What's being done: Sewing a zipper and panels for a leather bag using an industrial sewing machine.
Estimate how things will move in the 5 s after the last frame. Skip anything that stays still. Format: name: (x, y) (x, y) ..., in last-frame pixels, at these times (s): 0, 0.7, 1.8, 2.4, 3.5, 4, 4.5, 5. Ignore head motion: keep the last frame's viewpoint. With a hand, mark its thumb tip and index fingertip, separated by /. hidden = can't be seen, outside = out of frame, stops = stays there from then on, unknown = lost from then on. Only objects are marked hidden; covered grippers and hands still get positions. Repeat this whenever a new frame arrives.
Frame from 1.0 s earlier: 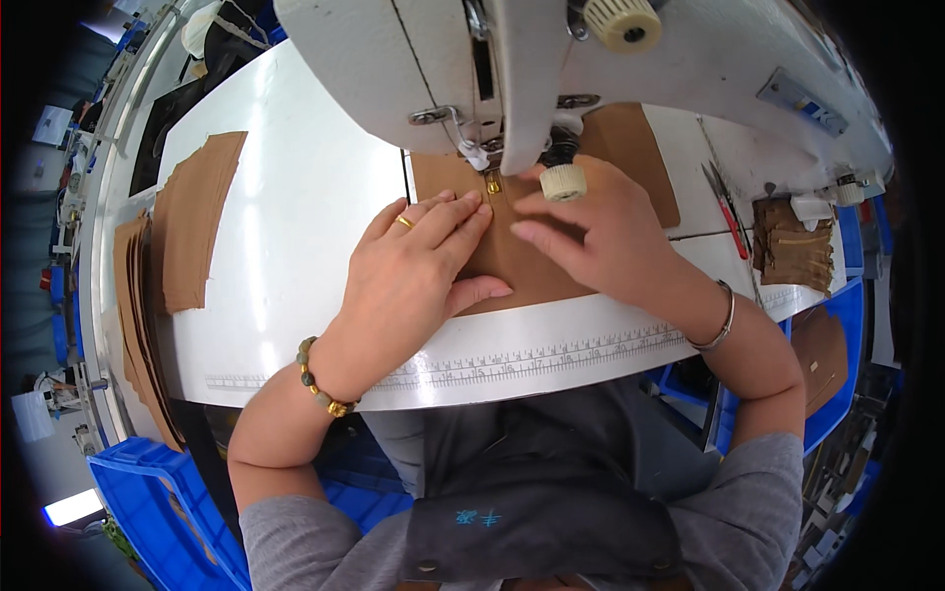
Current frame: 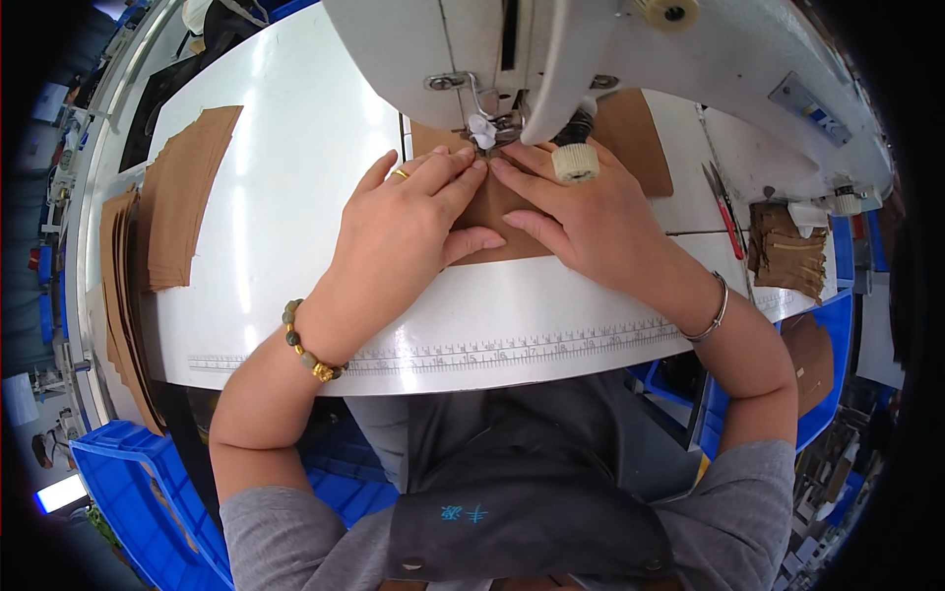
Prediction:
brown bag panel with zipper: (517, 199) (514, 199) (549, 203) (552, 200) (554, 263) (551, 265) (543, 259) (539, 255)
left hand: (493, 242)/(474, 164) (492, 237)/(474, 163) (487, 223)/(470, 174) (479, 220)/(472, 171) (490, 271)/(470, 176) (497, 268)/(470, 177) (499, 266)/(470, 175) (499, 256)/(471, 166)
right hand: (518, 217)/(498, 163) (512, 221)/(507, 174) (635, 196)/(635, 135) (663, 171)/(645, 147) (515, 246)/(510, 189) (513, 243)/(512, 190) (514, 239)/(512, 190) (513, 228)/(513, 181)

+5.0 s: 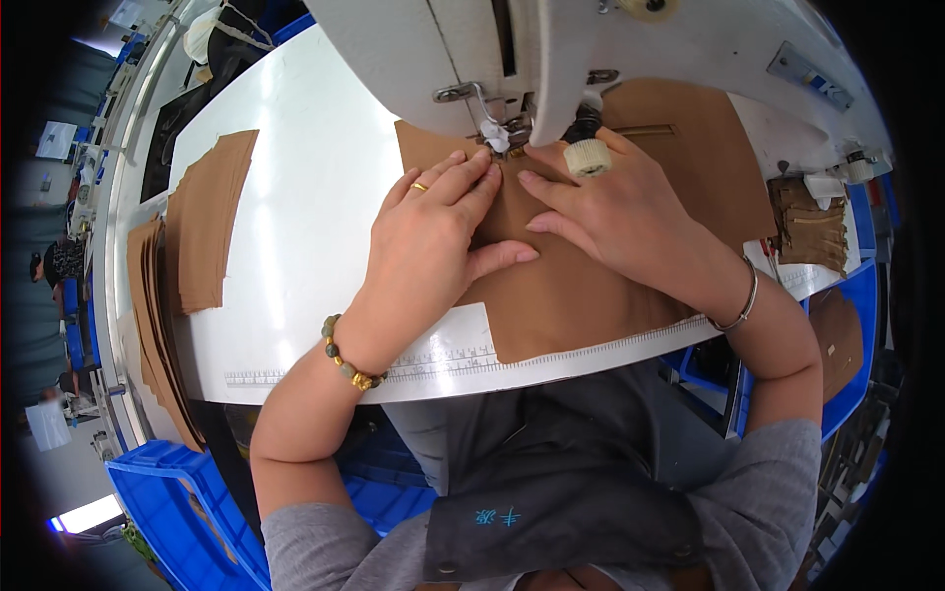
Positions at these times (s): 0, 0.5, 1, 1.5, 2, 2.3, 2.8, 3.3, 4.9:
brown bag panel with zipper: (564, 251) (571, 247) (586, 218) (586, 220) (588, 199) (597, 181) (590, 177) (618, 186) (571, 322)
left hand: (525, 255)/(490, 169) (523, 249)/(483, 168) (521, 246)/(483, 165) (523, 247)/(485, 165) (515, 236)/(483, 160) (500, 199)/(494, 155) (514, 245)/(513, 203) (473, 336)/(491, 300) (498, 386)/(514, 375)
right hand: (536, 227)/(532, 181) (536, 224)/(529, 180) (583, 133)/(574, 115) (601, 99)/(589, 99) (517, 325)/(506, 262) (354, 265)/(479, 34) (363, 400)/(348, 250) (584, 330)/(581, 257) (560, 188)/(554, 177)

